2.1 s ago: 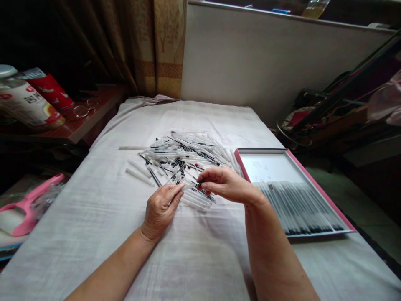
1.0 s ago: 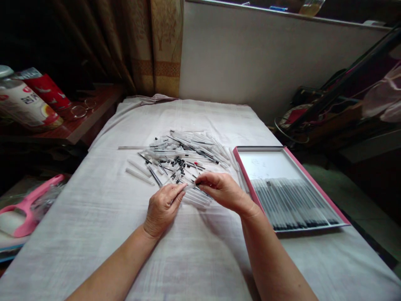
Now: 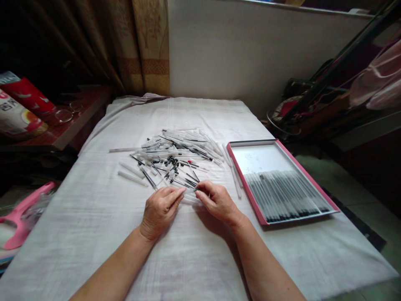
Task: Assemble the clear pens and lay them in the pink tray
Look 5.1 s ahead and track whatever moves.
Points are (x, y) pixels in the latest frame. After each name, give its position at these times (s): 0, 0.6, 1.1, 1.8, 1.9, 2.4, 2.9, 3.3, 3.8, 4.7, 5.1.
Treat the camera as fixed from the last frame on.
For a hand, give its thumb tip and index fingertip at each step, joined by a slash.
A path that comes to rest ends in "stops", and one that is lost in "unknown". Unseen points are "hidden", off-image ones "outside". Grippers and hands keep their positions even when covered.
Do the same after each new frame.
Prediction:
clear pen: (187, 190) (187, 191) (188, 190) (188, 191) (188, 191) (188, 192) (206, 175) (210, 171) (208, 167) (190, 181) (189, 182)
clear pen cap: hidden hidden hidden hidden hidden hidden hidden hidden (168, 159) (167, 175) (169, 177)
left hand: (182, 197)/(187, 189) (182, 197)/(187, 189) (183, 198)/(188, 190) (183, 198)/(187, 190) (182, 198)/(187, 190) (183, 198)/(188, 190) (167, 166)/(166, 167) (171, 167)/(166, 165) (170, 165)/(169, 164) (169, 174)/(169, 172) (174, 176)/(172, 175)
right hand: (197, 192)/(196, 195) (198, 190)/(197, 195) (197, 191)/(197, 197) (198, 192)/(196, 193) (198, 193)/(196, 193) (194, 194)/(191, 190) (212, 181)/(210, 180) (220, 176)/(222, 174) (215, 176)/(209, 168) (197, 187)/(194, 185) (197, 188)/(193, 186)

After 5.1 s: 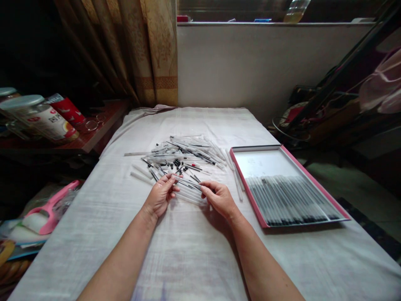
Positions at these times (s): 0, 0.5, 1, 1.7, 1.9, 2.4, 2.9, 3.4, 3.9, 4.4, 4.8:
clear pen: (192, 182) (189, 188) (186, 189) (208, 177) (250, 168) (309, 190) (302, 188) hidden hidden hidden hidden
clear pen: hidden hidden hidden hidden hidden hidden hidden (177, 154) (176, 156) (178, 154) (174, 176)
left hand: (179, 176)/(177, 176) (182, 186)/(179, 190) (179, 184)/(176, 194) (175, 181)/(179, 183) (179, 184)/(181, 184) (182, 186)/(182, 186) (182, 187)/(182, 187) (169, 177)/(171, 183) (156, 173)/(162, 183) (159, 174)/(165, 181) (177, 186)/(178, 176)
right hand: (199, 187)/(196, 186) (198, 192)/(198, 203) (194, 194)/(188, 193) (214, 182)/(210, 184) (255, 175)/(252, 173) (317, 196)/(316, 195) (305, 194)/(303, 192) (250, 171)/(247, 169) (191, 162)/(190, 163) (189, 157)/(190, 158) (179, 174)/(177, 176)

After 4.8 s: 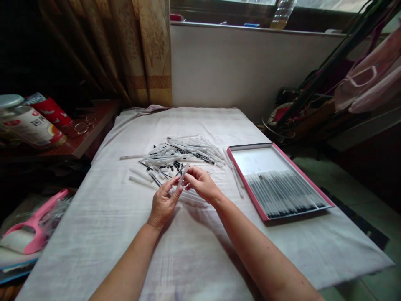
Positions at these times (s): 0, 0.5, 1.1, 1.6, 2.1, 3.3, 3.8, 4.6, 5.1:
clear pen: (180, 179) (177, 183) (178, 185) (181, 184) (173, 180) (187, 183) stops
small black pen tip: hidden hidden hidden hidden (195, 167) (202, 178) (200, 180) stops
left hand: (181, 188)/(180, 178) (178, 186)/(178, 178) (179, 188)/(182, 182) (180, 188)/(183, 182) (175, 185)/(177, 182) (182, 189)/(186, 183) stops
right hand: (183, 176)/(181, 178) (205, 178)/(204, 179) (207, 169)/(207, 172) (205, 168)/(206, 170) (201, 171)/(195, 167) (204, 179)/(201, 176) (200, 183)/(200, 181) (200, 181)/(199, 179) (201, 182)/(198, 185)

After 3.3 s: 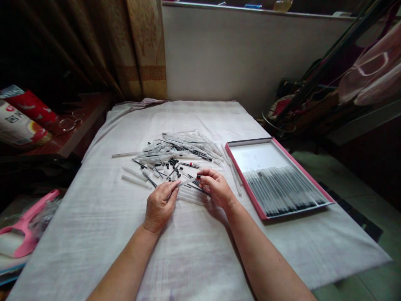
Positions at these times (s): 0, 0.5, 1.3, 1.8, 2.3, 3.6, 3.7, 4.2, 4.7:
right hand: (200, 179)/(198, 175) (196, 182)/(196, 180) (196, 180)/(195, 178) (197, 181)/(195, 184) (199, 182)/(195, 179) (198, 184)/(196, 181) (199, 183)/(196, 183) (198, 183)/(197, 184) (199, 181)/(199, 189)

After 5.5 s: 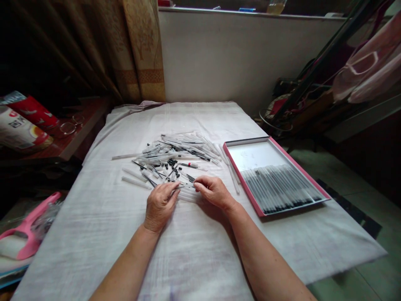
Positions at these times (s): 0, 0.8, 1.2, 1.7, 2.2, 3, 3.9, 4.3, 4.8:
clear pen: (184, 186) (162, 189) (158, 187) (161, 187) (168, 185) (179, 193) (178, 191) (178, 191) (182, 190)
clear pen cap: hidden (193, 166) (193, 166) (193, 166) (195, 166) (199, 181) (186, 184) (195, 181) (196, 183)
left hand: (178, 190)/(180, 181) (161, 180)/(162, 180) (163, 180)/(165, 182) (163, 181)/(170, 180) (171, 186)/(172, 185) (182, 196)/(187, 188) (184, 192)/(185, 193) (184, 193)/(187, 188) (180, 195)/(184, 188)
right hand: (195, 184)/(194, 189) (194, 183)/(193, 192) (206, 175)/(205, 180) (216, 173)/(214, 175) (194, 164)/(196, 165) (201, 180)/(202, 178) (185, 189)/(185, 183) (193, 184)/(198, 176) (196, 183)/(199, 183)

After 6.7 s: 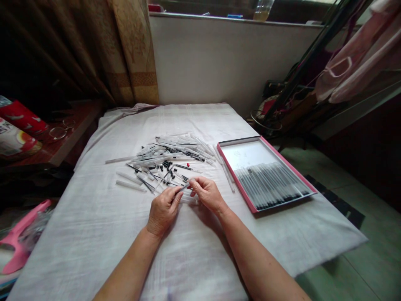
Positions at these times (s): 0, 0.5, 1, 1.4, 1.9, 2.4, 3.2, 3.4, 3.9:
clear pen: (184, 188) (259, 171) (279, 173) (281, 172) hidden hidden hidden hidden hidden
clear pen barrel: hidden hidden hidden hidden (198, 155) (196, 155) (144, 188) (147, 189) (147, 184)
left hand: (181, 194)/(184, 189) (179, 195)/(182, 187) (178, 193)/(181, 186) (177, 193)/(180, 186) (170, 189)/(175, 196) (169, 187)/(176, 194) (151, 186)/(151, 182) stops
right hand: (188, 181)/(188, 188) (257, 149)/(255, 145) (267, 165)/(269, 164) (271, 164)/(270, 163) (204, 158)/(202, 158) (203, 156)/(203, 157) (186, 172)/(184, 175) (196, 164)/(193, 165) (195, 172)/(194, 173)

